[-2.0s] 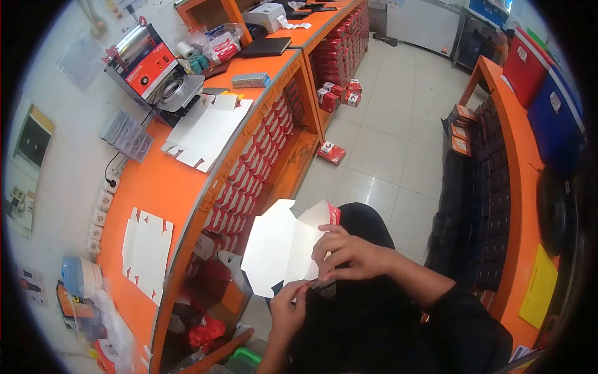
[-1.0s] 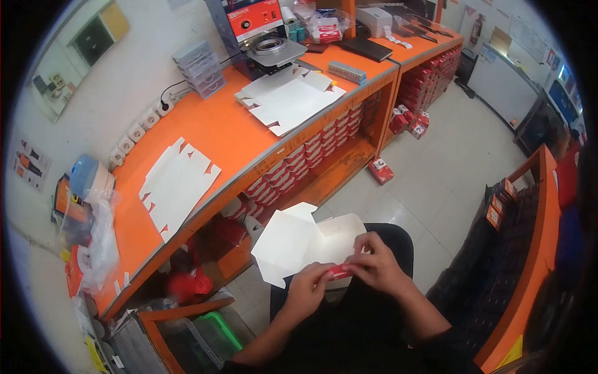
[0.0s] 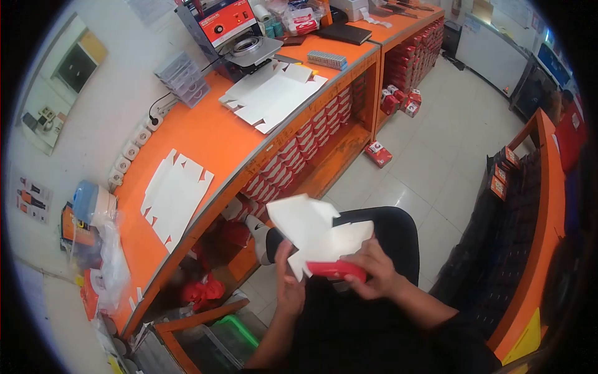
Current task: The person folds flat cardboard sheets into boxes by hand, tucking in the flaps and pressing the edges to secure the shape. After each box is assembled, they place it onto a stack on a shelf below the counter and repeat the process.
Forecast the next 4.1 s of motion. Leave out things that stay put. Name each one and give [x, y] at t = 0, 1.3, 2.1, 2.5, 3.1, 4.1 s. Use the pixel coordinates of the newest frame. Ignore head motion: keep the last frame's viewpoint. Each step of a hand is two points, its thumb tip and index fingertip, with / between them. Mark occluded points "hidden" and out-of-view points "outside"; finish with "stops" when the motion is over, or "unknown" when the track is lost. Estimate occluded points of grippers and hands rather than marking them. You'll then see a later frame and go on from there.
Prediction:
red and white cardboard food box: [320, 239] [331, 243] [341, 249] [332, 258] [304, 246] [334, 256]
left hand: [285, 274]/[295, 254] [334, 277]/[324, 259] [341, 293]/[349, 283] [330, 282]/[314, 259] [272, 274]/[260, 256] [285, 251]/[307, 241]
right hand: [347, 274]/[342, 259] [354, 279]/[346, 273] [350, 268]/[351, 263] [336, 272]/[338, 270] [375, 241]/[377, 226] [355, 284]/[352, 253]

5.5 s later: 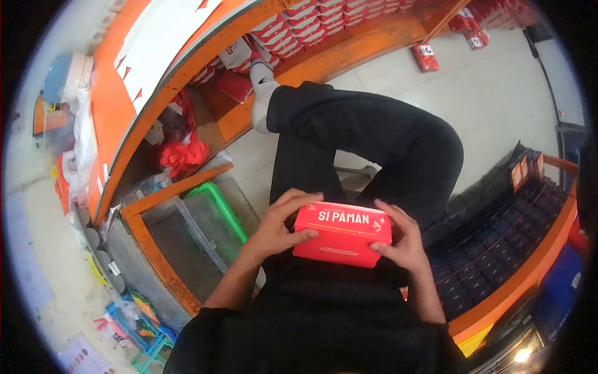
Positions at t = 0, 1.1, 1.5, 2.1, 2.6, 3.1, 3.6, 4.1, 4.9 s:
left hand: [317, 230]/[314, 192] [203, 63]/[205, 65] [211, 61]/[212, 63] [218, 52]/[216, 54] [219, 48]/[219, 52] [216, 48]/[217, 51] [209, 48]/[214, 51] [214, 45]/[220, 47] [217, 44]/[221, 43]
right hand: [373, 242]/[378, 204] [382, 121]/[387, 108] [371, 113]/[377, 102] stops

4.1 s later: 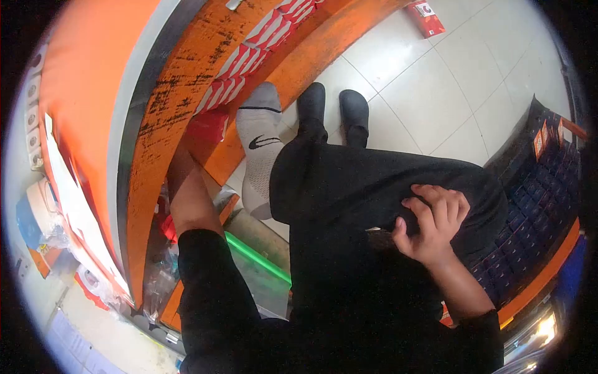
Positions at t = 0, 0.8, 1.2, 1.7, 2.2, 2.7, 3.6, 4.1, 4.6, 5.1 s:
left hand: [155, 103]/[164, 97] [156, 104]/[161, 97] [219, 201]/[217, 185] [344, 217]/[323, 197] [296, 257]/[289, 237] [327, 214]/[317, 203] unknown
right hand: [401, 216]/[409, 201] [402, 217]/[411, 200] [405, 233]/[420, 203] [393, 270]/[421, 231] unknown

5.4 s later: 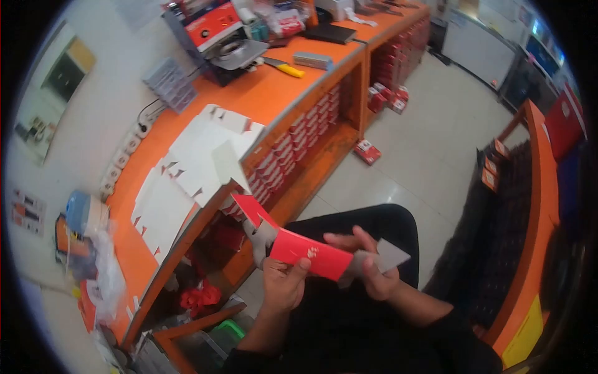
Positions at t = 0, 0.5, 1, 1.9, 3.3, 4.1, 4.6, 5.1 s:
red and white cardboard food box: [299, 245] [308, 257] [323, 268] [317, 288] [301, 274] [319, 264] [328, 263] [327, 261]
left hand: [300, 259]/[310, 247] [298, 265]/[312, 256] [265, 263]/[261, 238] [313, 285]/[317, 274] [314, 302]/[313, 295] [293, 291]/[291, 277] [296, 287]/[297, 262] [318, 289]/[308, 276]
right hand: [360, 270]/[351, 227] [335, 303]/[320, 269] [345, 287]/[346, 233] [336, 293]/[351, 245] [325, 301]/[326, 295] [348, 289]/[343, 277] [344, 295]/[341, 278] [343, 302]/[339, 293]

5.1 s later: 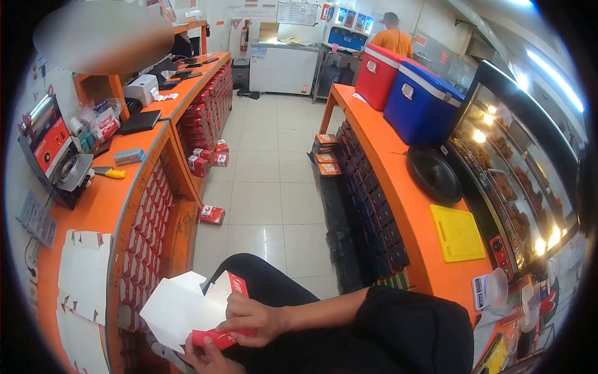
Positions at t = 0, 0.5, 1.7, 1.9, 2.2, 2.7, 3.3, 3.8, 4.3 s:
red and white cardboard food box: [198, 311] [209, 313] [229, 327] [229, 330] [230, 330] [219, 342] [216, 344] [228, 351] [210, 332]
left hand: [211, 336]/[200, 332] [223, 344]/[212, 335] [239, 346]/[210, 335] [233, 346]/[204, 338] [233, 347]/[206, 334] [229, 367]/[195, 353] [184, 366]/[182, 345] outside/[192, 359] [200, 370]/[175, 352]
right hand: [234, 334]/[220, 328] [243, 338]/[229, 335] [231, 329]/[226, 322] [233, 332]/[227, 326] [233, 334]/[227, 329] [228, 333]/[216, 319] [258, 354]/[226, 331] [259, 342]/[249, 312] [242, 323]/[222, 293]

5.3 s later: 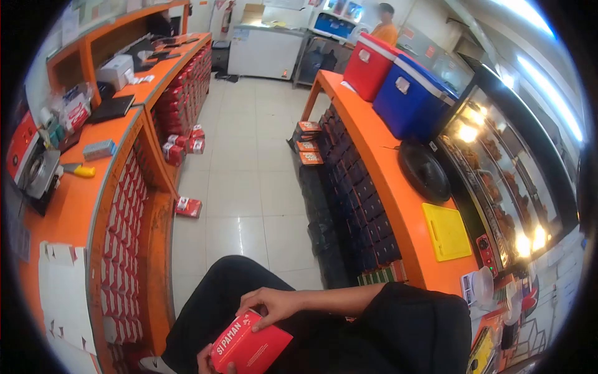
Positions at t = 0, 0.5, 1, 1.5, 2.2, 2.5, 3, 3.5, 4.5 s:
red and white cardboard food box: [250, 346] [253, 352] [255, 352] [167, 352] hidden hidden hidden hidden hidden
red and white cardboard box blank: hidden hidden hidden hidden hidden hidden hidden [79, 292] [194, 308]
left hand: [229, 357]/[211, 343] [251, 367]/[232, 357] [252, 367]/[232, 356] outside/[170, 373] [101, 336]/[102, 335] [105, 350]/[107, 347] [93, 302]/[72, 290] [73, 297]/[70, 294] [251, 339]/[229, 317]
right hand: [257, 331]/[238, 316] [266, 333]/[249, 327] [264, 334]/[247, 323] outside [191, 335]/[180, 327] [192, 336]/[180, 327] [197, 336]/[195, 331] [211, 328]/[195, 318] [221, 300]/[207, 286]

